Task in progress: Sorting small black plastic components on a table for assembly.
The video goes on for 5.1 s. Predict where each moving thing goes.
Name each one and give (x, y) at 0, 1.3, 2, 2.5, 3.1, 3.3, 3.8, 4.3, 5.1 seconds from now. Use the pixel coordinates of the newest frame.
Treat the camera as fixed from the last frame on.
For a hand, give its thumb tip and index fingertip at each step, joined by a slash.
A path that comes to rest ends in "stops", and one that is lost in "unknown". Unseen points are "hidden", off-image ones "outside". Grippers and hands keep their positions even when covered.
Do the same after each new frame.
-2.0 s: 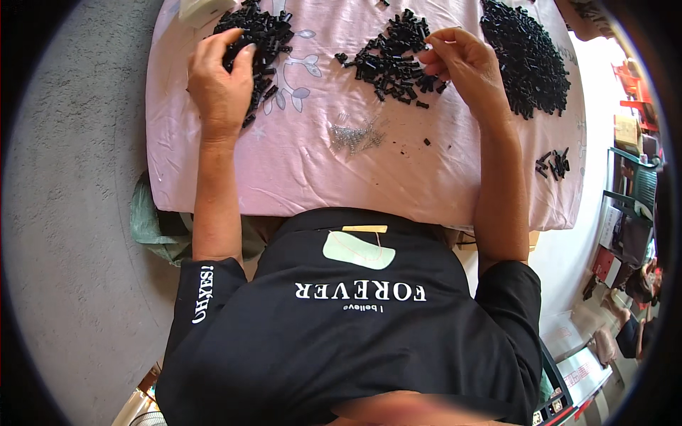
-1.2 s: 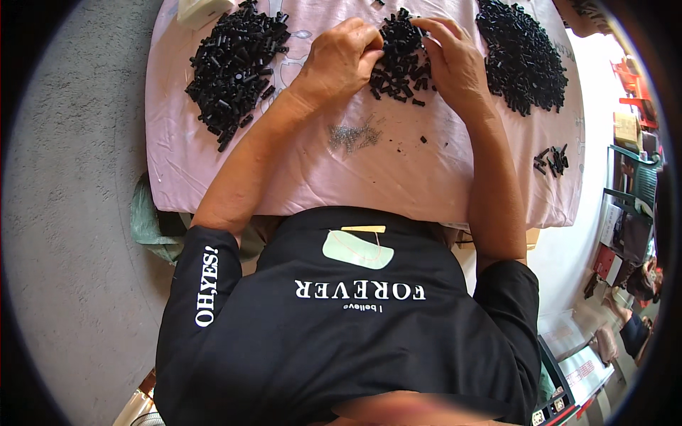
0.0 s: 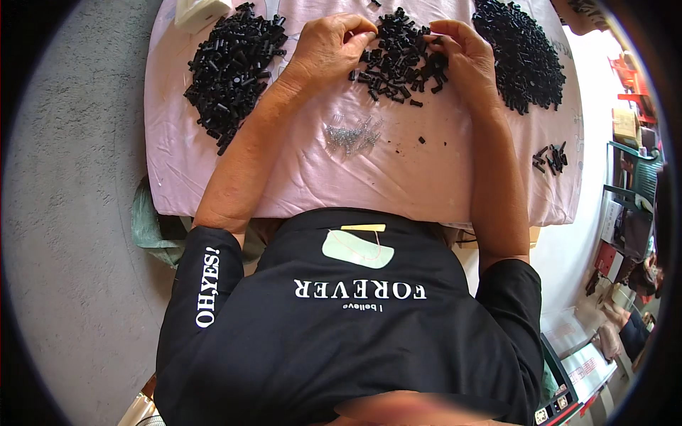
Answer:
small black plastic plunger: hidden hidden (332, 59) (332, 59) (333, 57) (333, 58) (345, 58) (357, 59) (341, 67)
black plastic sleeve: hidden hidden hidden hidden hidden (419, 46) (400, 50) (389, 53) (388, 54)
left hand: (372, 38)/(373, 35) (421, 36)/(420, 30) (337, 22)/(330, 20) (240, 46)/(235, 44) (328, 62)/(331, 52) (325, 59)/(328, 50) (338, 62)/(339, 54) (352, 63)/(355, 54) (332, 115)/(334, 109)
right hand: (442, 35)/(431, 25) (485, 23)/(467, 14) (468, 23)/(451, 18) (422, 48)/(435, 46) (423, 50)/(426, 44) (421, 45)/(422, 40) (403, 52)/(400, 48) (395, 53)/(384, 48) (392, 58)/(381, 50)

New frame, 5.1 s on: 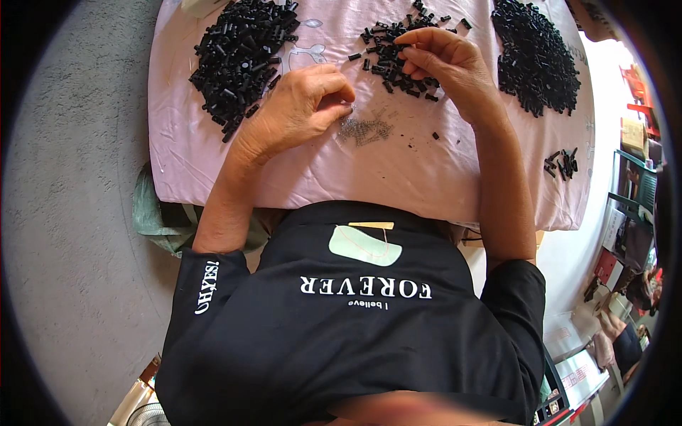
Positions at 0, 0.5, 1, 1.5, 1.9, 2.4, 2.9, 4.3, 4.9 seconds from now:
small black plastic plunger: (355, 56) (354, 56) (353, 56) (353, 56) (358, 52) (382, 55) (386, 61) hidden hidden
black plastic sleeve: (404, 46) (388, 58) (389, 62) (394, 49) (394, 49) (395, 50) (391, 56) (390, 62) (393, 65)
tiny metal spring: (351, 108) (377, 61) (385, 63) hidden hidden hidden hidden hidden hidden
left hand: (344, 105)/(345, 99) (371, 66)/(368, 58) (381, 67)/(376, 60) (346, 60)/(342, 49) (353, 56)/(348, 53) (376, 63)/(372, 56) (377, 69)/(375, 61) (390, 83)/(396, 50) (392, 81)/(399, 54)
right hand: (408, 50)/(396, 41) (398, 57)/(384, 53) (394, 62)/(379, 59) (402, 49)/(388, 43) (402, 48)/(390, 45) (404, 47)/(392, 44) (399, 50)/(386, 49) (396, 55)/(381, 37) (398, 60)/(383, 36)

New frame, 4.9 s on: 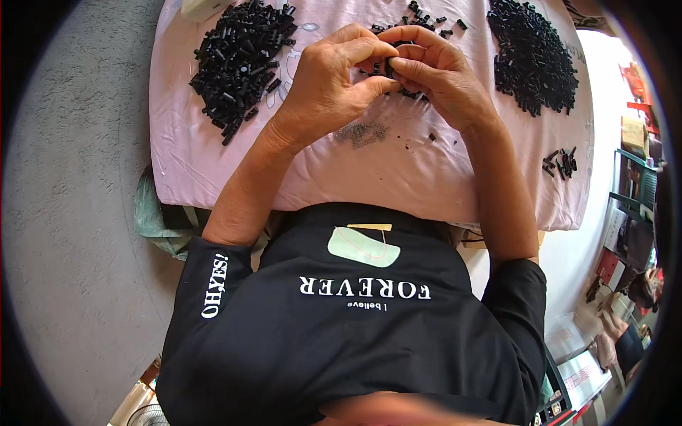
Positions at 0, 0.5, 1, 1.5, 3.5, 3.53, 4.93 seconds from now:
black plastic sleeve: (389, 67) (390, 68) (263, 32) hidden hidden hidden hidden
left hand: (389, 83)/(395, 56) (392, 84)/(397, 60) (271, 42)/(262, 26) (319, 49)/(325, 40) (407, 34)/(406, 31) (407, 35)/(405, 32) (413, 44)/(414, 33)
right hand: (394, 62)/(380, 39) (396, 63)/(382, 40) (431, 33)/(421, 32) (443, 32)/(431, 32) (478, 31)/(472, 26) (475, 32)/(471, 28) (437, 34)/(419, 30)

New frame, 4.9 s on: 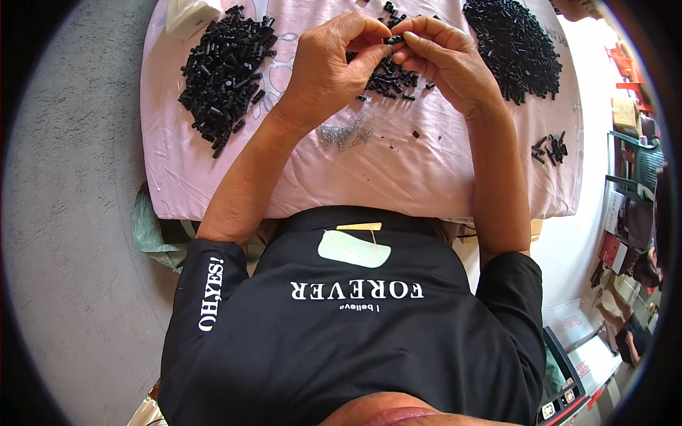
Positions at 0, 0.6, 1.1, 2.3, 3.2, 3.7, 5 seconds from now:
black plastic sleeve: (393, 39) (392, 54) (322, 48) hidden hidden hidden hidden
left hand: (388, 44)/(388, 33) (390, 69)/(397, 41) (324, 54)/(326, 35) (376, 35)/(380, 22) (391, 19)/(393, 18) (385, 22)/(385, 17) (377, 41)/(383, 34)
right hand: (412, 32)/(394, 29) (397, 45)/(387, 26) (427, 27)/(421, 22) (424, 44)/(420, 28) (437, 36)/(427, 21) (441, 33)/(430, 17) (403, 36)/(393, 31)

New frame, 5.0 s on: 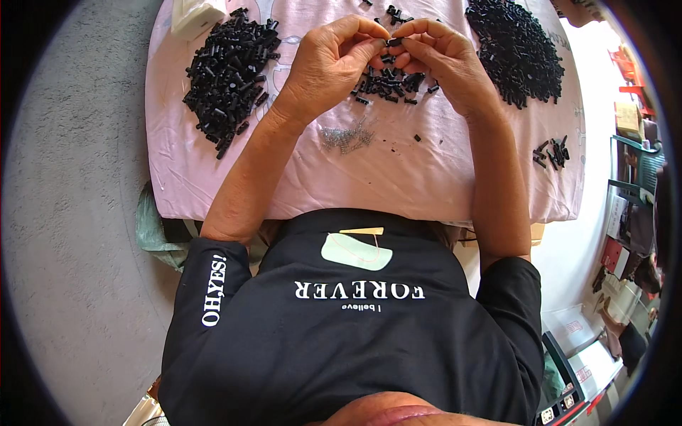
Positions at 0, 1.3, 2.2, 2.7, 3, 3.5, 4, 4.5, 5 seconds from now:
black plastic sleeve: (395, 42) (387, 45) (393, 40) (395, 39) (393, 41) (374, 65) (369, 73) (373, 66) (373, 63)
small black plastic plunger: (386, 43) (380, 48) (342, 99) hidden hidden hidden hidden (340, 96) (359, 71)
tiny metal spring: hidden hidden hidden hidden (355, 122) (356, 75) (365, 74) hidden hidden
left hand: (380, 44)/(387, 38) (380, 56)/(377, 46) (338, 101)/(336, 95) (347, 121)/(353, 114) (347, 120)/(349, 115) (349, 79)/(347, 70) (362, 80)/(356, 73) (335, 102)/(330, 93) (356, 80)/(352, 72)
right hand: (406, 40)/(396, 35) (400, 44)/(384, 40) (404, 39)/(386, 34) (405, 39)/(390, 33) (402, 41)/(388, 37) (383, 62)/(371, 61) (375, 71)/(361, 70) (381, 63)/(371, 61) (385, 58)/(372, 56)

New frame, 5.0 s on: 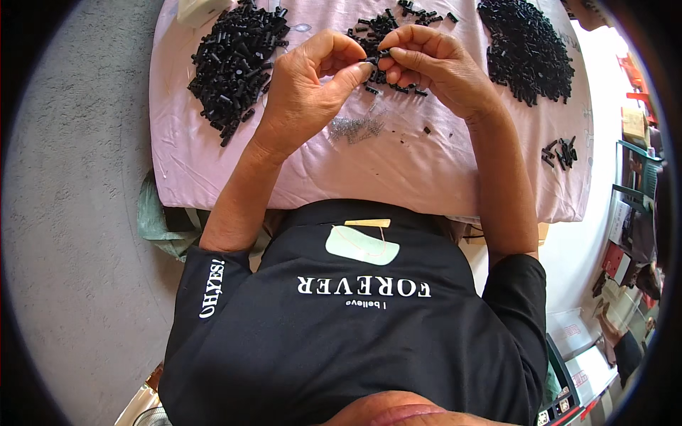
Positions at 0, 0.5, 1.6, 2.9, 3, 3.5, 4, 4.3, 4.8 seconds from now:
black plastic sleeve: (384, 53) (376, 59) (371, 51) (376, 69) (376, 71) (302, 33) hidden hidden hidden
left hand: (367, 69)/(362, 60) (366, 68)/(364, 65) (361, 64)/(356, 57) (381, 88)/(381, 60) (381, 87)/(381, 61) (313, 44)/(305, 26) (263, 43)/(261, 34) (333, 48)/(336, 40) (347, 58)/(349, 50)
right hand: (396, 49)/(382, 46) (384, 56)/(370, 52) (382, 49)/(369, 44) (385, 62)/(365, 41) (381, 65)/(364, 44) (405, 30)/(394, 28) (450, 26)/(444, 26) (433, 59)/(430, 53) (430, 69)/(427, 59)

